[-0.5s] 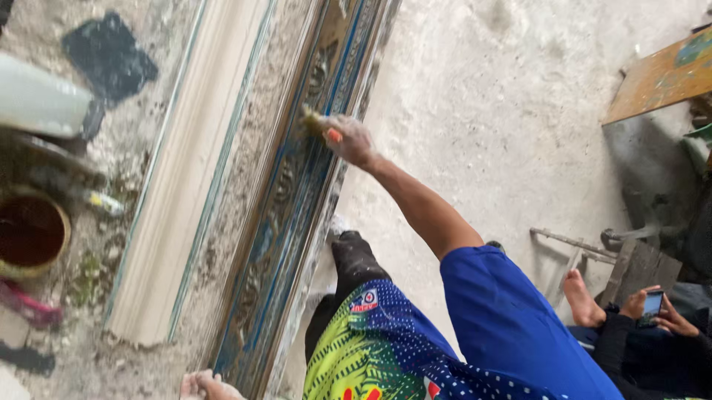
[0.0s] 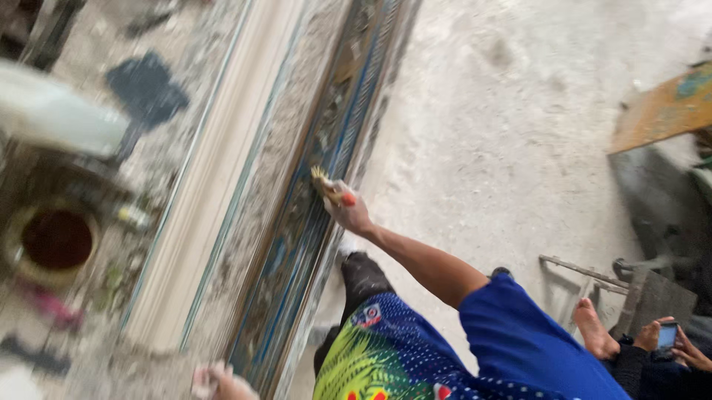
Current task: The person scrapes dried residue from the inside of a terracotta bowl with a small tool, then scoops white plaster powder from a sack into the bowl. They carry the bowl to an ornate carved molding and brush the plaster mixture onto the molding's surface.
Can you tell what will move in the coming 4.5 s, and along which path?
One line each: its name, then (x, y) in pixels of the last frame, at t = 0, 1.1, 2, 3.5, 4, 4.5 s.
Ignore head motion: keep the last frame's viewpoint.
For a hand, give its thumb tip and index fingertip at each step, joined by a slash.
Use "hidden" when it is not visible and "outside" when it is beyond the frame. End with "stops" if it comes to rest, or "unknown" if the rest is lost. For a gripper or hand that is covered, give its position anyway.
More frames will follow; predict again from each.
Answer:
wooden paintbrush with red-tipped handle: (332, 190) (237, 246) (263, 258) (273, 209) (318, 60) outside
left hand: (209, 377)/(194, 381) outside outside (277, 351)/(274, 354) (313, 197)/(305, 203) (371, 49)/(360, 54)
right hand: (320, 194)/(320, 180) (234, 265)/(238, 246) (265, 272)/(255, 268) (273, 214)/(267, 206) (317, 68)/(331, 67) outside

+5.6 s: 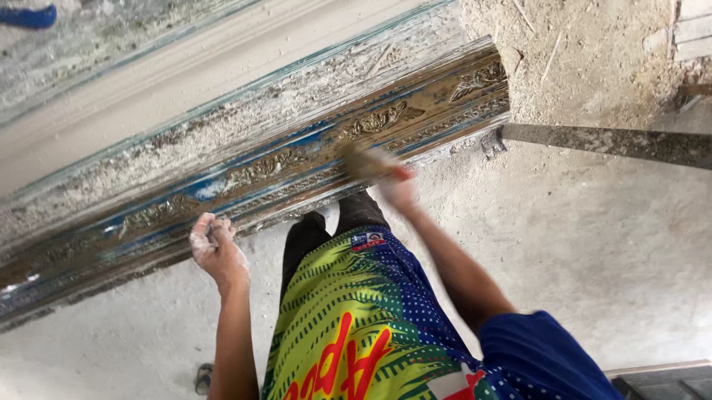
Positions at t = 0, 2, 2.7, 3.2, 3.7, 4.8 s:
wooden paintbrush with red-tipped handle: (372, 166) outside outside (100, 207) (366, 117) (513, 98)
left hand: (216, 223)/(209, 217) outside outside (58, 335)/(66, 326) (172, 249)/(170, 245) (201, 223)/(198, 220)
right hand: (383, 162)/(375, 152) outside outside (93, 208)/(93, 198) (359, 119)/(365, 111) (498, 96)/(503, 86)

